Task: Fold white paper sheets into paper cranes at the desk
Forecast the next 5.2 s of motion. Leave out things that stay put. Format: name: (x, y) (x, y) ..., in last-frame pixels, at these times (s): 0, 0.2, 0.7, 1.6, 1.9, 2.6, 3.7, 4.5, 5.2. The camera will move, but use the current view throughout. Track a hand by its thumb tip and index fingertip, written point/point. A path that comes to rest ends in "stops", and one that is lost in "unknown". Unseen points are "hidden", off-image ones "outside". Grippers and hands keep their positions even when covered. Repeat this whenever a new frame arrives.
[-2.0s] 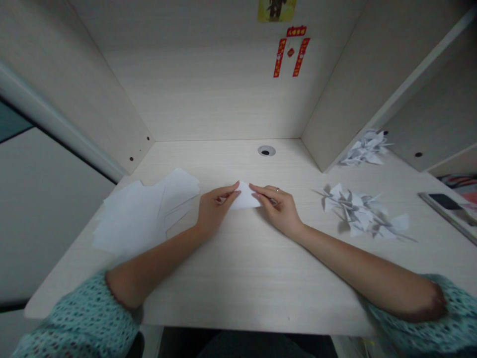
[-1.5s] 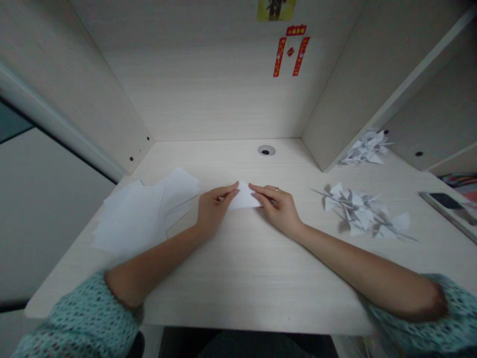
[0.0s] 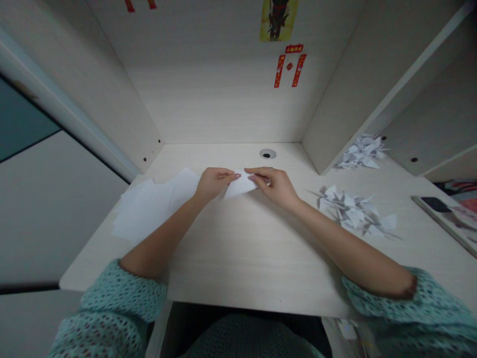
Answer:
folded white paper sheet: (240, 185) (235, 172) (243, 179) (237, 181) (236, 182) (235, 184) (233, 184) (215, 175) (227, 183)
left hand: (241, 175)/(238, 177) (230, 169)/(229, 172) (234, 177)/(230, 185) (229, 177)/(223, 187) (228, 178)/(223, 188) (228, 179)/(223, 187) (226, 178)/(221, 185) (212, 171)/(205, 179) (222, 176)/(216, 183)
right hand: (250, 176)/(245, 168) (244, 167)/(249, 158) (237, 179)/(238, 183) (237, 183)/(240, 188) (237, 183)/(244, 192) unknown

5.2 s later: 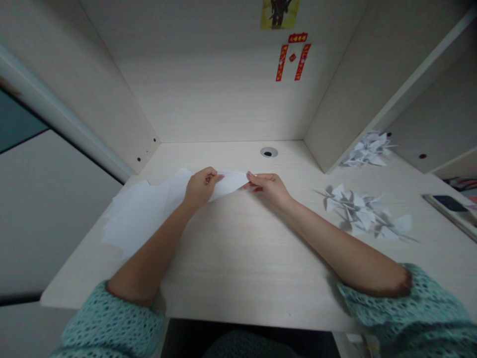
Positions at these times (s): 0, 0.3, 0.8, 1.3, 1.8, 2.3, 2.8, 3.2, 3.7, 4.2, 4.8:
folded white paper sheet: (227, 183) (229, 184) (234, 176) (241, 179) (234, 186) (229, 185) (221, 179) (222, 180) (220, 179) (218, 178) (213, 175)
left hand: (222, 176)/(215, 183) (224, 178)/(215, 185) (227, 174)/(222, 184) (237, 181)/(233, 188) (236, 181)/(235, 190) (231, 178)/(227, 190) (222, 172)/(220, 185) (223, 173)/(222, 185) (222, 172)/(219, 186) (219, 171)/(214, 186) (210, 166)/(211, 176)
right hand: (246, 172)/(245, 185) (247, 172)/(243, 186) (240, 180)/(239, 188) (244, 177)/(246, 192) (238, 182)/(244, 197) (234, 186)/(244, 201) (233, 187)/(241, 204) (233, 190)/(245, 207) (232, 192)/(240, 205) (231, 195)/(240, 202) (234, 197)/(242, 202)

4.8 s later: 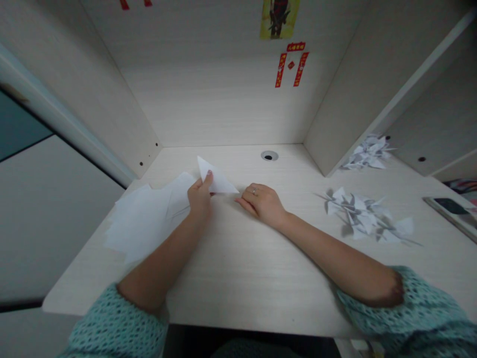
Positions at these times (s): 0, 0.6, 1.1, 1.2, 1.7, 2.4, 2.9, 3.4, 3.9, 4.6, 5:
folded white paper sheet: (215, 179) (231, 186) (229, 183) (228, 181) (232, 183) (235, 183) (228, 190) (234, 185) (238, 187) stops
left hand: (213, 171)/(213, 180) (234, 182)/(235, 188) (226, 175)/(236, 179) (228, 176)/(235, 177) (230, 176)/(234, 174) (226, 185)/(225, 189) (221, 194)/(222, 193) (228, 199)/(232, 202) (236, 183)/(231, 173) stops
right hand: (236, 201)/(244, 206) (233, 207)/(234, 186) (238, 201)/(233, 190) (240, 198)/(233, 191) (241, 190)/(240, 190) (249, 184)/(253, 167) (240, 211)/(233, 184) (244, 186)/(242, 186) (244, 185)/(246, 179) (244, 187)/(243, 180) (243, 188)/(243, 182)

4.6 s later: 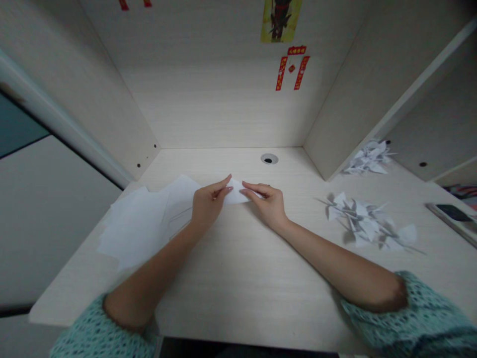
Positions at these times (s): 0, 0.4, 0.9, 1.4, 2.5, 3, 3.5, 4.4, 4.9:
folded white paper sheet: (236, 193) (235, 193) (235, 194) (242, 187) (240, 182) (237, 184) (234, 183) (228, 173) (240, 185)
left hand: (231, 188)/(230, 176) (231, 189)/(230, 177) (232, 189)/(231, 178) (233, 187)/(226, 174) (238, 190)/(234, 179) (240, 197)/(238, 200) (238, 196)/(235, 200) (229, 183)/(225, 184) (237, 195)/(233, 199)
right hand: (243, 192)/(242, 184) (242, 193)/(242, 186) (242, 193)/(241, 187) (236, 193)/(236, 194) (241, 191)/(244, 199) (246, 185)/(249, 196) (259, 174)/(262, 182) (241, 195)/(242, 196) (242, 193)/(247, 182)

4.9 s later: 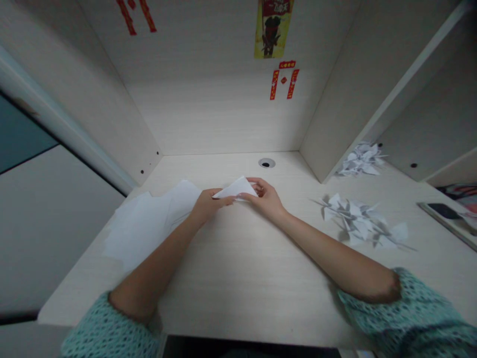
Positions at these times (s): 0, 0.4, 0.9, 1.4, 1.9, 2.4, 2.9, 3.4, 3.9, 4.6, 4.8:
left hand: (236, 198)/(232, 201) (238, 196)/(239, 197) (236, 192)/(236, 194) (224, 183)/(224, 184) (219, 182)/(218, 182) (214, 181)/(216, 187) (212, 183)/(214, 191) (210, 184)/(213, 189) (227, 187)/(230, 191) (232, 188)/(233, 200) (231, 188)/(232, 200)
right hand: (241, 195)/(245, 185) (240, 196)/(239, 198) (237, 200)/(236, 203) (235, 203)/(235, 207) (234, 203)/(235, 209) (234, 204)/(236, 210) (233, 205)/(235, 210) (239, 206)/(238, 208) (245, 199)/(243, 196) (241, 204)/(239, 203) (241, 206)/(236, 202)

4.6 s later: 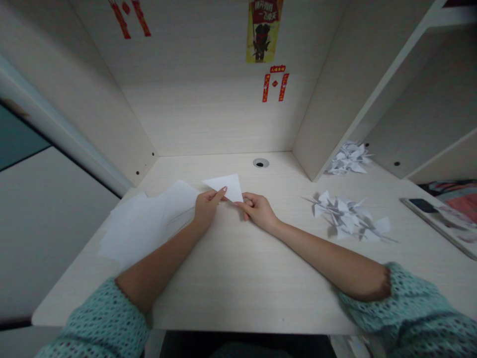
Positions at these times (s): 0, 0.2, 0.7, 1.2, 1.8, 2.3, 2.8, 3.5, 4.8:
folded white paper sheet: (229, 186) (229, 187) (232, 194) (239, 187) (234, 196) (237, 194) (231, 191) (237, 188) (237, 202)
left hand: (226, 188)/(227, 199) (225, 188)/(226, 199) (224, 189)/(226, 203) (220, 187)/(229, 191) (226, 191)/(227, 200) (227, 192)/(228, 198) (221, 186)/(226, 192) (225, 194)/(232, 201) (233, 200)/(235, 191)
right hand: (235, 203)/(233, 203) (234, 205)/(230, 202) (238, 198)/(238, 205) (242, 194)/(245, 201) (244, 192)/(249, 198) (250, 188)/(252, 188) (244, 197)/(241, 190) (250, 187)/(255, 196) (243, 196)/(243, 188)

